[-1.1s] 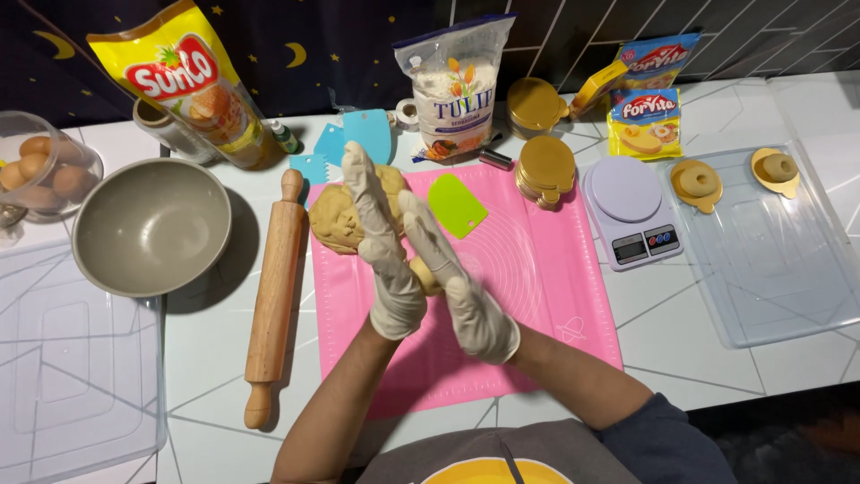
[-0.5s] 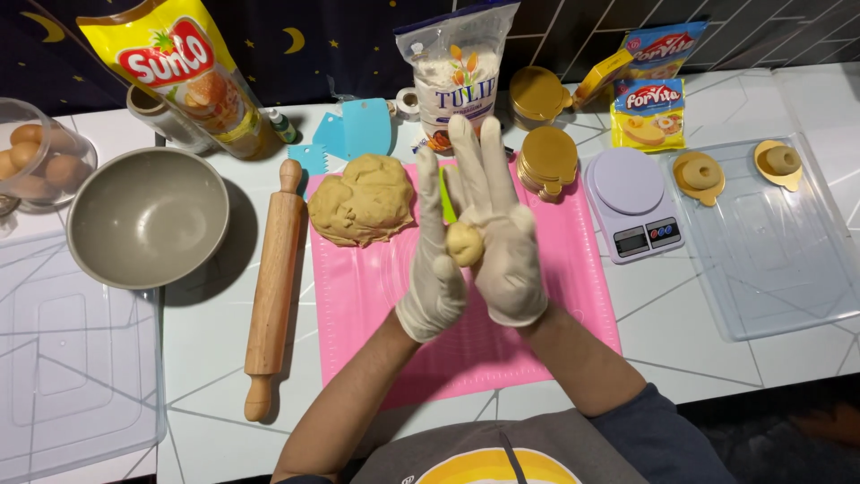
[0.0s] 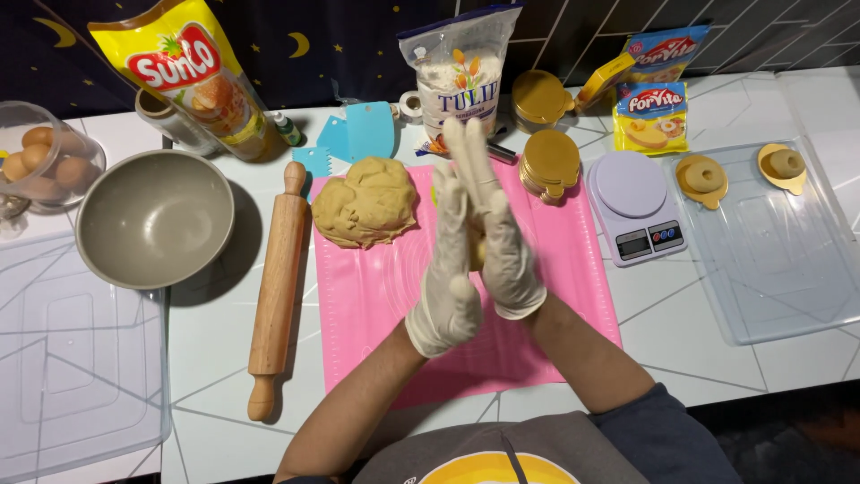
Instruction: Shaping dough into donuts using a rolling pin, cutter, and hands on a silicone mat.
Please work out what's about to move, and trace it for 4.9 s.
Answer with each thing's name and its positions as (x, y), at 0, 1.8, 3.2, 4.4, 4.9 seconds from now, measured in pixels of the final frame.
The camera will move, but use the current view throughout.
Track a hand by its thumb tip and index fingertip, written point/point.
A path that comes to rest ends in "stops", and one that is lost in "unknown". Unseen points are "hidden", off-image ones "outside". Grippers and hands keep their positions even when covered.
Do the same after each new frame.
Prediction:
small dough ball: (477, 250) (462, 268) (473, 256) (448, 254) (460, 244)
left hand: (471, 277)/(455, 183) (390, 224)/(442, 166) (396, 248)/(401, 138) (384, 280)/(401, 148) (397, 271)/(406, 151)
right hand: (454, 229)/(433, 194) (457, 263)/(440, 197) (513, 271)/(473, 182) (474, 253)/(435, 183) (491, 231)/(445, 161)

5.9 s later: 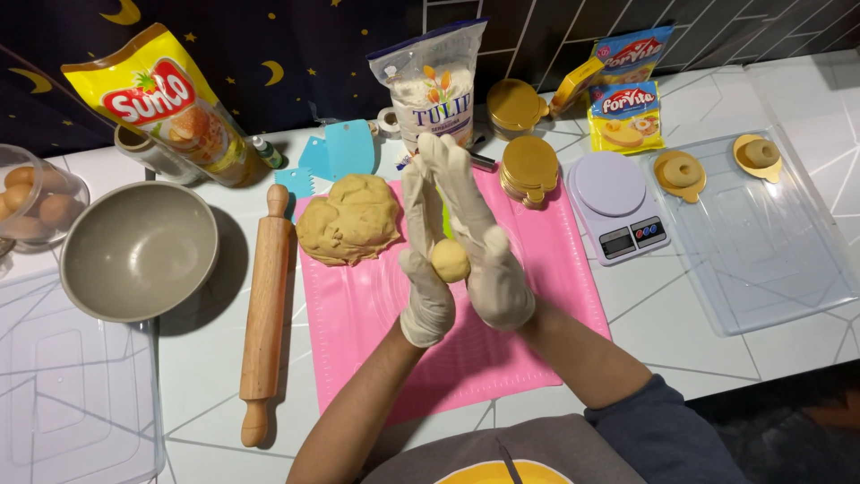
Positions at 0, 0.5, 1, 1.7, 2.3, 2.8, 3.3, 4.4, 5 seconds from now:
small dough ball: (450, 259) (434, 260) (436, 238) (452, 269) (458, 271) (448, 267) (437, 264) (447, 265) (468, 264)
left hand: (381, 240)/(396, 165) (307, 206)/(350, 156) (420, 211)/(439, 176) (398, 209)/(418, 163) (381, 263)/(405, 165) (358, 251)/(371, 157) (365, 223)/(357, 161) (399, 196)/(383, 155) (418, 273)/(405, 187)
right hand: (448, 217)/(428, 153) (404, 285)/(427, 231) (507, 232)/(473, 180) (505, 282)/(450, 207) (482, 251)/(435, 183) (467, 250)/(437, 181) (463, 258)/(440, 216) (470, 251)/(443, 186) (497, 267)/(440, 192)

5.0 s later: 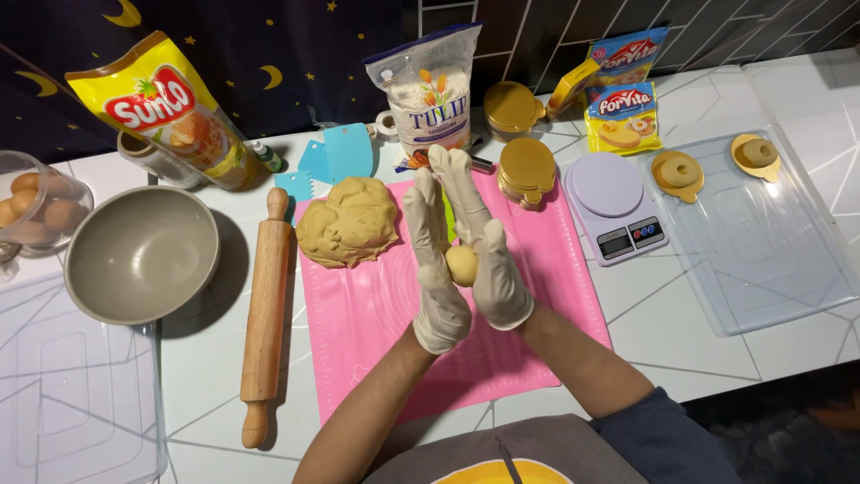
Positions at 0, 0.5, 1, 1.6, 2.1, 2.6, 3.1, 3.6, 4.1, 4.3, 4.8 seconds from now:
small dough ball: (461, 265) (435, 266) (445, 254) (454, 251) (454, 268) (454, 277) (453, 276) (452, 276) (454, 276) (452, 276) (447, 275)
left hand: (412, 274)/(399, 190) (371, 265)/(359, 188) (396, 222)/(421, 191) (469, 266)/(444, 228) (424, 277)/(422, 260) (448, 296)/(439, 266) (457, 305)/(441, 264) (453, 303)/(444, 263) (464, 315)/(453, 267) (470, 318)/(459, 269) (446, 297)/(432, 261)
right hand: (488, 267)/(432, 194) (443, 271)/(409, 221) (452, 253)/(431, 242) (453, 269)/(456, 226) (450, 282)/(451, 248) (449, 290)/(451, 255) (451, 286)/(451, 261) (464, 274)/(460, 261) (485, 279)/(465, 253) (484, 287)/(462, 261) (466, 301)/(444, 272)

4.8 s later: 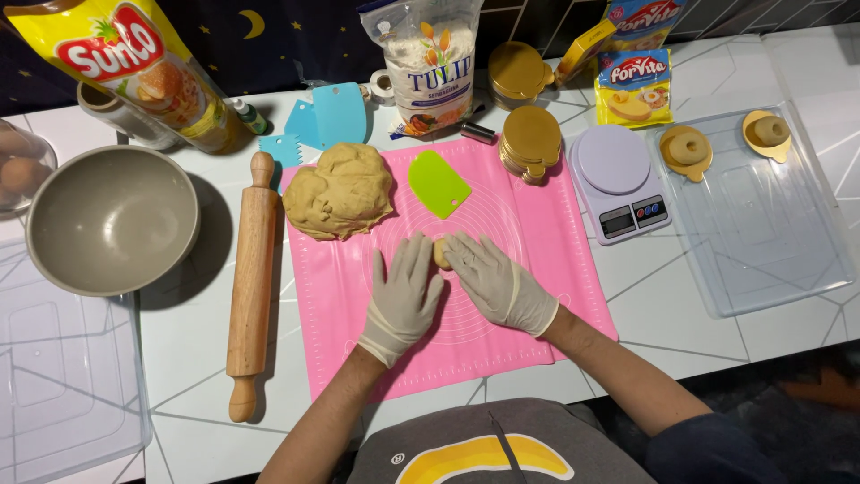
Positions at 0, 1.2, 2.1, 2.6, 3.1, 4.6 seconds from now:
left hand: (442, 276)/(428, 238) (450, 272)/(430, 243) (441, 258)/(425, 225) (413, 253)/(416, 228) (414, 253)/(418, 230) (410, 260)/(417, 236)
right hand: (463, 280)/(441, 251) (446, 289)/(464, 245) (444, 266)/(447, 211) (499, 227)/(485, 203) (464, 243)/(462, 233) (707, 53)/(706, 35)

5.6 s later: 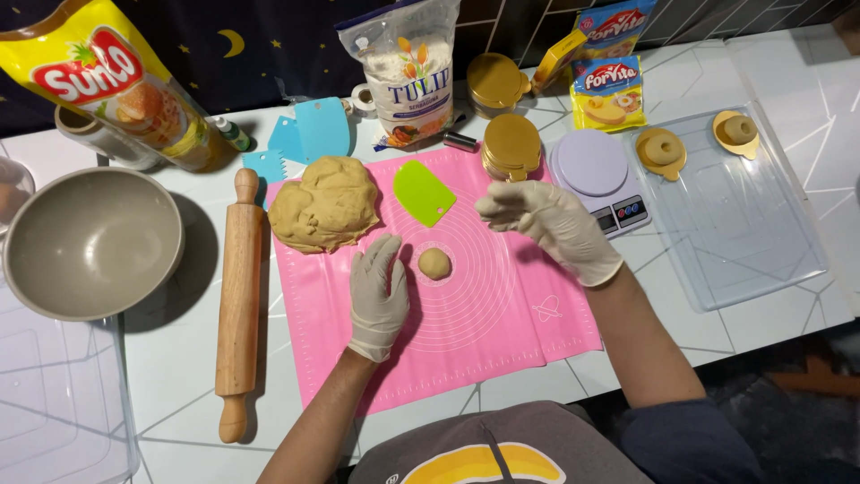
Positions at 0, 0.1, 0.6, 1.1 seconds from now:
right hand: (524, 186)/(492, 188) (488, 210)/(491, 217) (430, 289)/(418, 246) (429, 290)/(417, 249)

